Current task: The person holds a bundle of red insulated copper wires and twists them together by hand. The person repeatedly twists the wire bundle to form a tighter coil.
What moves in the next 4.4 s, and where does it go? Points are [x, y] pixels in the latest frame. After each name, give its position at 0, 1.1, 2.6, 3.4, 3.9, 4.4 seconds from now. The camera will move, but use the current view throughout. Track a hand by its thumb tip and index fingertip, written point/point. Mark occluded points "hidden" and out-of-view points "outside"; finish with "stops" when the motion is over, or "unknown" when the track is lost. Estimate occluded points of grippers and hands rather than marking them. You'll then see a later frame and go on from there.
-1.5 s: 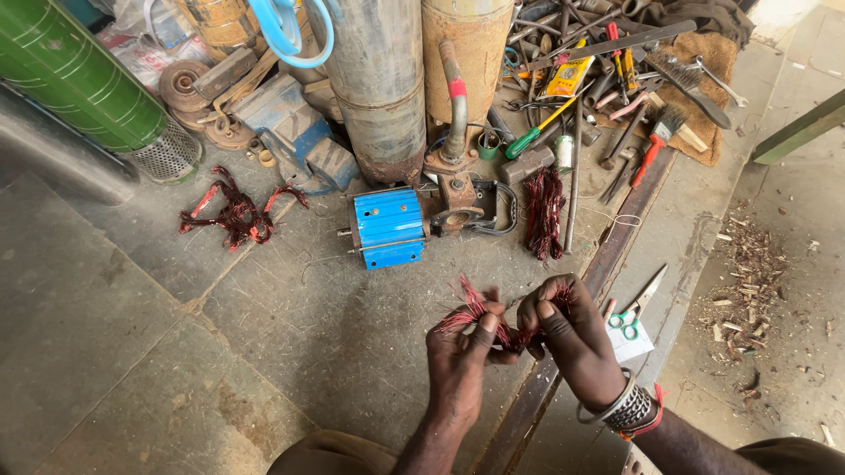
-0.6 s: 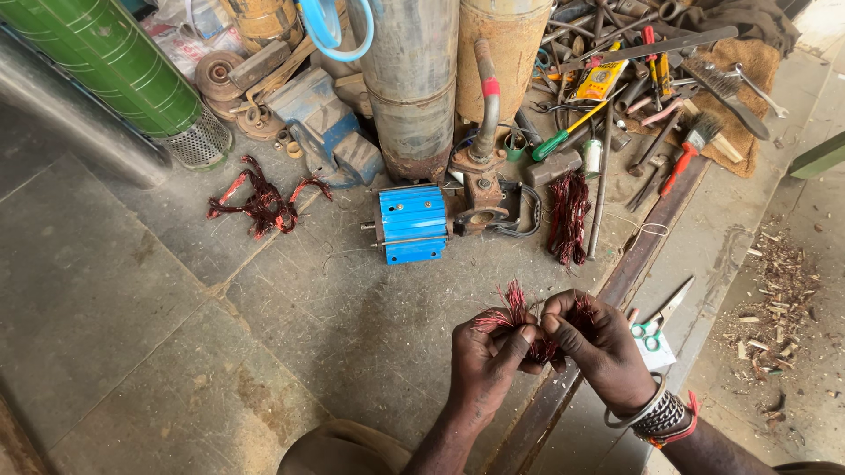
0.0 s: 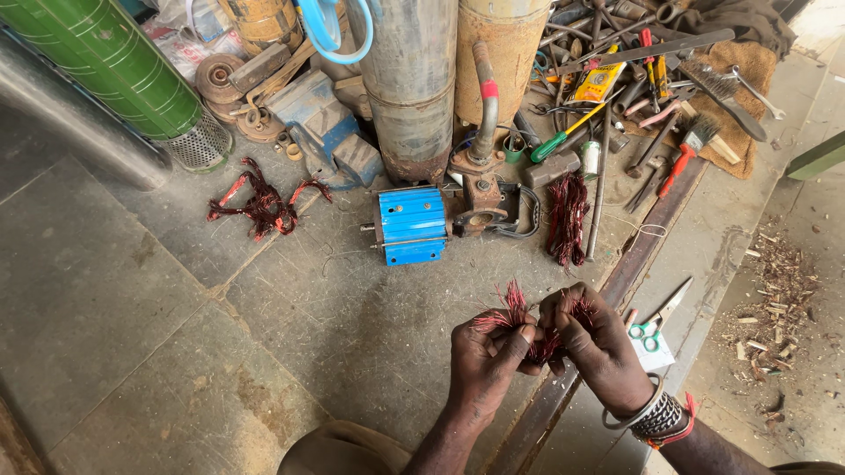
right hand: [563, 318]/[558, 319] [549, 322]/[539, 315] [545, 329]/[536, 328] [544, 325]/[538, 316] [546, 326]/[538, 324] [574, 305]/[565, 314]

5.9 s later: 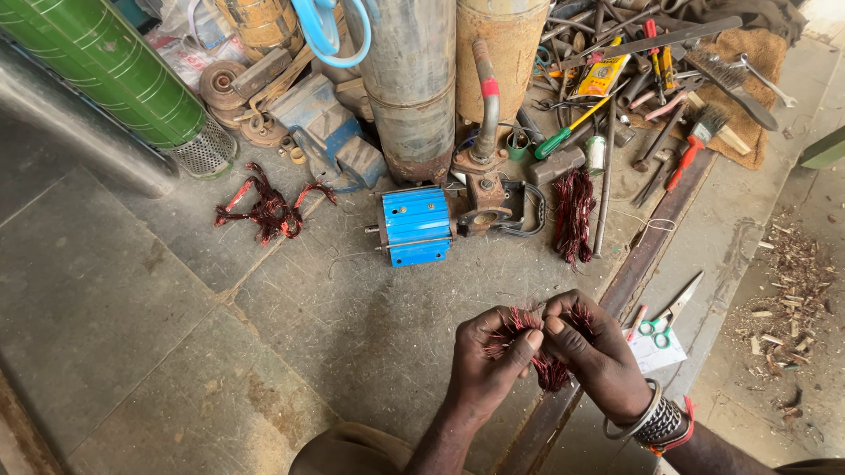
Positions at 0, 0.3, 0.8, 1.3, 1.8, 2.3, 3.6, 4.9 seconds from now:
left hand: [537, 335]/[538, 335] [524, 331]/[527, 332] [525, 329]/[527, 331] [524, 331]/[526, 333] [530, 332]/[529, 333] [537, 337]/[537, 336] [527, 327]/[531, 317] [532, 336]/[524, 328]
right hand: [553, 322]/[547, 322] [541, 335]/[537, 289] [542, 340]/[543, 305] [539, 341]/[538, 296] [542, 345]/[537, 300] [548, 330]/[540, 322] [570, 316]/[570, 316] [550, 334]/[537, 311]

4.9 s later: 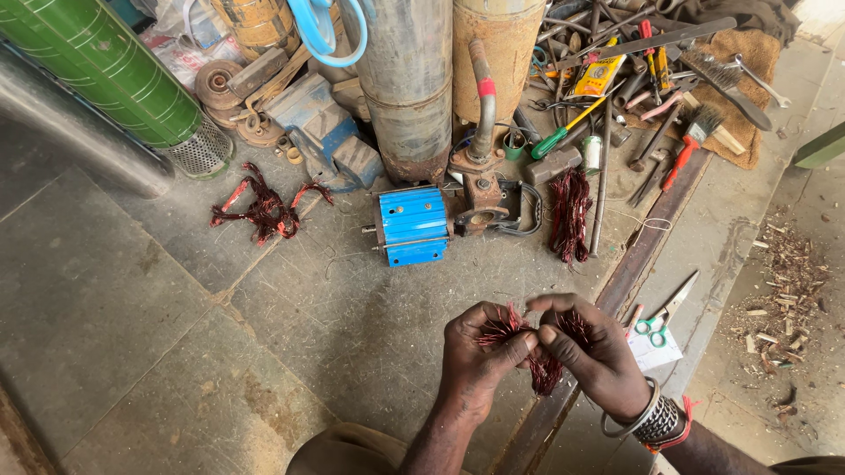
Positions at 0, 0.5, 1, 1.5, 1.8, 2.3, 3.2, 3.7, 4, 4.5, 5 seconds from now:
right hand: [546, 334]/[533, 311] [548, 334]/[541, 325] [553, 332]/[554, 322] [545, 331]/[530, 333] [550, 335]/[540, 333] [552, 331]/[547, 308] [547, 333]/[549, 325] [550, 328]/[545, 324] [551, 331]/[549, 317] [553, 336]/[551, 332] [561, 320]/[552, 320]

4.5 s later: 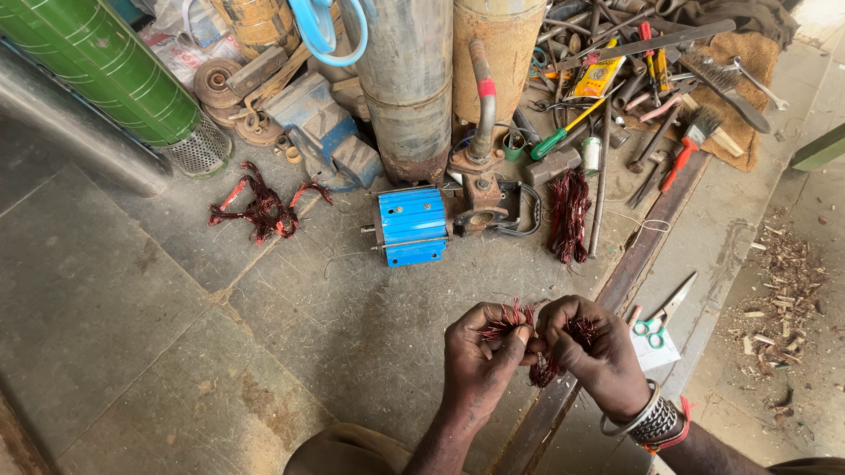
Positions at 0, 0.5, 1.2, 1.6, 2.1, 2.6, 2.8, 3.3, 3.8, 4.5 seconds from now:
bundle of red copper wires: [544, 368] [546, 365] [543, 372] [538, 364] [543, 374] [539, 379] stops
left hand: [524, 329]/[524, 326] [521, 325]/[519, 320] [524, 330]/[524, 328] [497, 313]/[498, 307] [523, 328]/[526, 319] [529, 333]/[534, 329] stops
right hand: [554, 337]/[551, 332] [561, 321]/[552, 320] [539, 341]/[541, 337] [572, 337]/[564, 343] [551, 339]/[543, 297] [547, 343]/[536, 304] [547, 350]/[536, 312] [546, 352]/[533, 329] [543, 363]/[536, 321] [538, 357]/[530, 323]

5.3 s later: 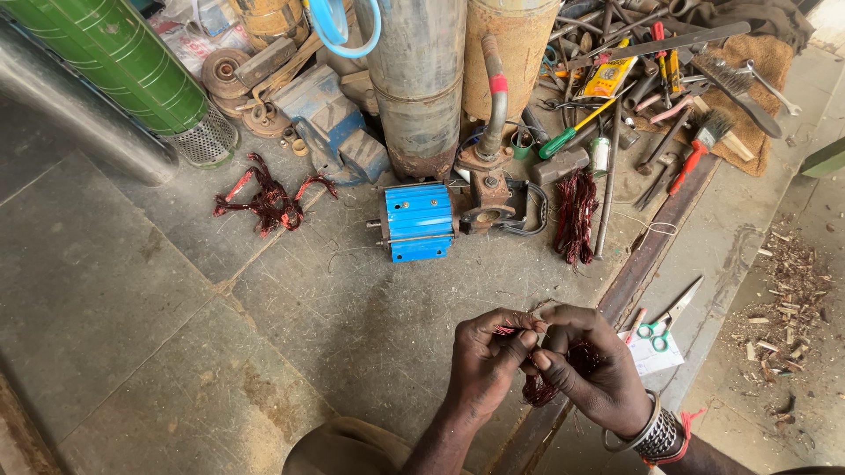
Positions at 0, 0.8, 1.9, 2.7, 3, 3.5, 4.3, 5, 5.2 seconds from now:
bundle of red copper wires: [539, 387] [537, 387] [538, 387] [550, 374] [548, 378] [545, 381] [545, 384] stops
right hand: [543, 363]/[545, 319] [538, 360]/[533, 316] [538, 357]/[547, 326] [580, 325]/[566, 330] [561, 330]/[551, 304] [552, 334]/[545, 326] [554, 338]/[556, 335] [549, 344]/[559, 326] [551, 344]/[546, 331]

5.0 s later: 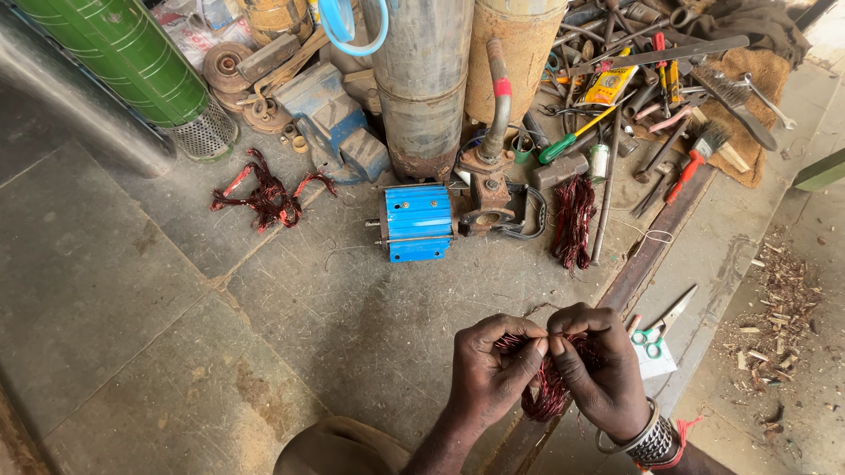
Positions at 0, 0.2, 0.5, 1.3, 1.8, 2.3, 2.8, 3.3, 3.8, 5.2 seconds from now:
left hand: [540, 342]/[541, 337] [540, 341]/[541, 336] [536, 337]/[536, 330] [536, 338]/[537, 332] [536, 341]/[537, 335] [538, 344]/[539, 340] [539, 344]/[540, 338] [539, 346]/[540, 340] [541, 348]/[542, 342] [530, 332]/[531, 323]
right hand: [553, 346]/[564, 327] [555, 346]/[550, 332] [556, 337]/[564, 329] [549, 350]/[543, 313] [550, 354]/[541, 326] [550, 350]/[539, 334] [551, 354]/[537, 332] [552, 354]/[534, 332] [550, 354]/[531, 337] [561, 338]/[558, 317]

